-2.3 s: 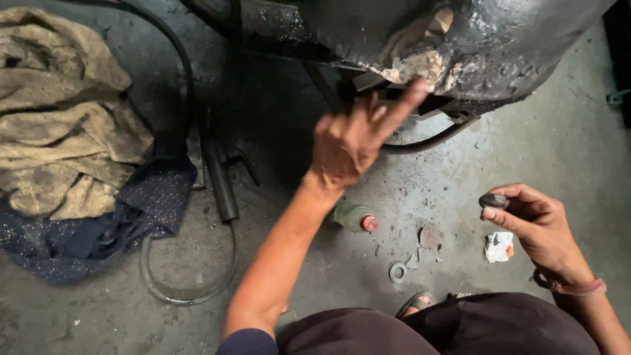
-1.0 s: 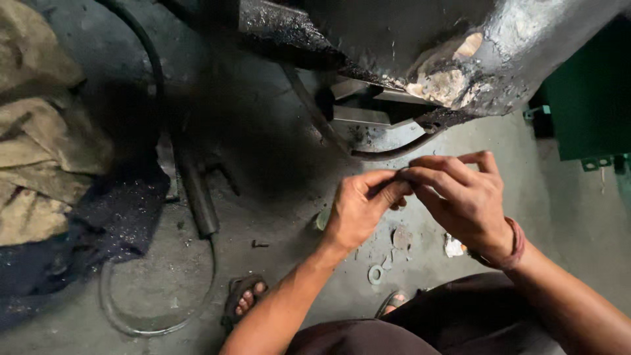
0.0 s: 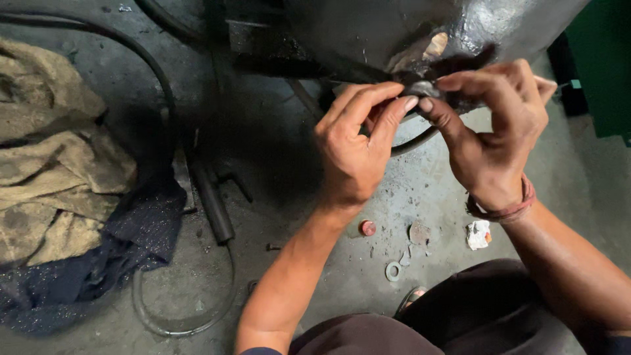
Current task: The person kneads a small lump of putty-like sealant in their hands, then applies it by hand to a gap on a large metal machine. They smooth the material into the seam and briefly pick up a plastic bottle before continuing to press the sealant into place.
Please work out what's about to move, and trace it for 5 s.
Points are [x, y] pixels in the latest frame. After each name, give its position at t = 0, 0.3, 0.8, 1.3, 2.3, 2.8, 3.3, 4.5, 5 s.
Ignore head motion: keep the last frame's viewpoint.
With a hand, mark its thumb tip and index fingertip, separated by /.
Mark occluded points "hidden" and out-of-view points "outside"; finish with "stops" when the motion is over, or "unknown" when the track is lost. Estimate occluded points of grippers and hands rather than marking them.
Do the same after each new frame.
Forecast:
left hand: [410, 99]/[399, 83] [407, 100]/[394, 94] [406, 130]/[411, 97] [412, 138]/[407, 96] [368, 109]/[365, 60] [364, 124]/[350, 102] [383, 115]/[375, 102] [371, 101]/[405, 88] [380, 103]/[417, 95]
right hand: [414, 109]/[446, 85] [429, 103]/[457, 97] [451, 89]/[484, 86] [495, 128]/[521, 133] [475, 149]/[492, 152] [467, 156]/[481, 157] [460, 162]/[471, 162] [442, 185]/[448, 177] [437, 185]/[443, 177]

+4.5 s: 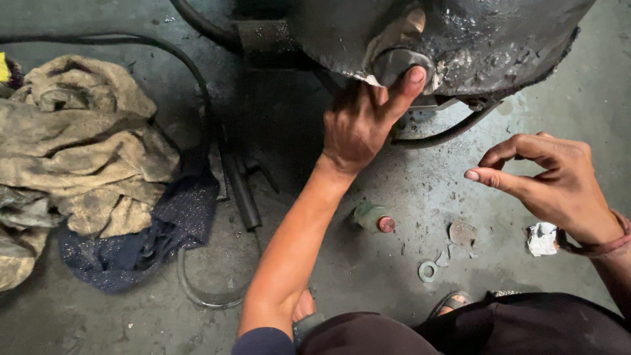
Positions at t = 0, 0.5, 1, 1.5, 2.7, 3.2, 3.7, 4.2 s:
left hand: [392, 86]/[418, 70] [403, 87]/[435, 76] [421, 100]/[435, 74] [416, 101]/[429, 74] [393, 97]/[423, 59] [378, 102]/[411, 58] [368, 86]/[396, 49] [370, 83]/[399, 62]

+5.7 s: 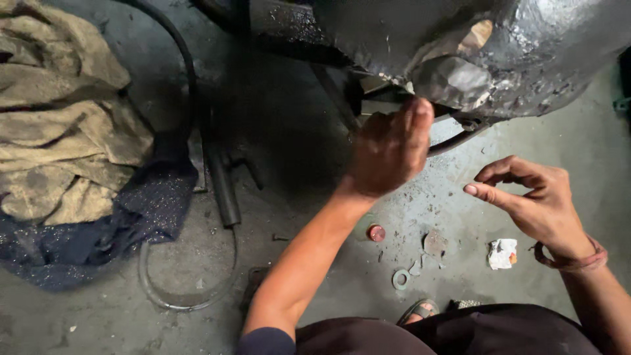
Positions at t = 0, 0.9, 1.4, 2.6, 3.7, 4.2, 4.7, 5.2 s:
left hand: [430, 116]/[424, 99] [422, 110]/[427, 89] [392, 93]/[424, 58] [354, 93]/[376, 58] [372, 115]/[417, 63] [392, 124]/[436, 54] [406, 116]/[457, 71] [379, 98]/[406, 59]
right hand: [473, 190]/[481, 182] [477, 193]/[484, 183] [471, 192]/[476, 182] [469, 188]/[474, 178] [464, 200]/[468, 188] stops

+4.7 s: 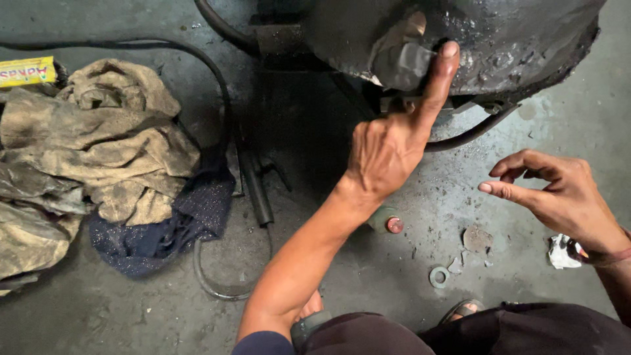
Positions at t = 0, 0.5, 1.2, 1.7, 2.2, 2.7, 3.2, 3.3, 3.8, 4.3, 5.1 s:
clear plastic bottle with red cap: [383, 219] [383, 219] [383, 219] [383, 219] [383, 219] [383, 219] [383, 219] [383, 219] [400, 236] [413, 248] [364, 221]
left hand: [409, 110]/[437, 63] [385, 96]/[397, 58] [390, 94]/[412, 58] [397, 96]/[421, 59] [403, 91]/[433, 57] [420, 102]/[440, 74] [423, 119]/[463, 100] [419, 119]/[452, 96] [422, 195]/[440, 174] [377, 193]/[375, 193] [415, 241]/[415, 208]
right hand: [490, 189]/[495, 177] [488, 188]/[493, 177] [485, 192]/[491, 180] [485, 194]/[490, 181] [483, 194]/[489, 182] [488, 198]/[493, 185] [490, 196]/[497, 184] [490, 196]/[496, 184] [480, 210]/[491, 200] [489, 210]/[497, 201] [492, 187]/[500, 175]

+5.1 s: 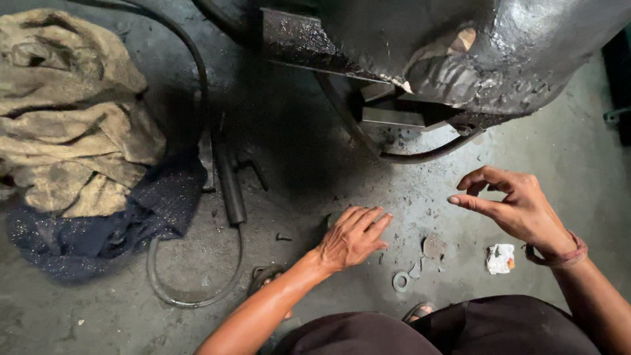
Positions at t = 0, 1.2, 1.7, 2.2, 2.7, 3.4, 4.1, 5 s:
clear plastic bottle with red cap: [337, 225] [312, 277] [394, 231] [440, 221] [439, 225] [435, 220] [430, 218] [425, 223]
right hand: [458, 201]/[463, 192] [308, 242]/[277, 238] [388, 254]/[378, 216] [430, 239]/[440, 203] [429, 245]/[437, 209] [425, 241]/[433, 206] [421, 238]/[426, 204] [415, 245]/[418, 204]

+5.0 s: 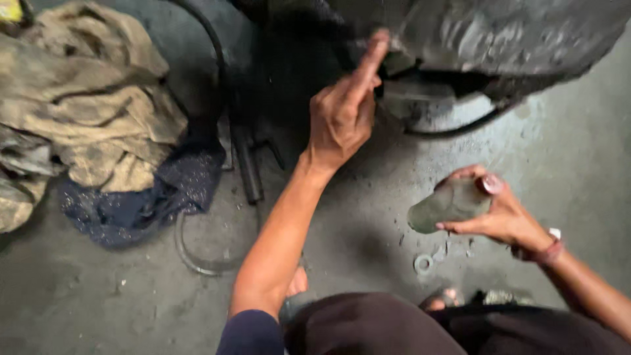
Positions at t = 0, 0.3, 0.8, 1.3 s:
clear plastic bottle with red cap: [454, 204] [452, 268] [420, 206] [421, 202]
left hand: [374, 88]/[388, 55] [409, 192]/[422, 178] [393, 165]/[395, 155] [385, 78]/[395, 24]
right hand: [440, 228]/[446, 183] [412, 241]/[414, 228] [408, 224]/[413, 183] [421, 217]/[424, 179]

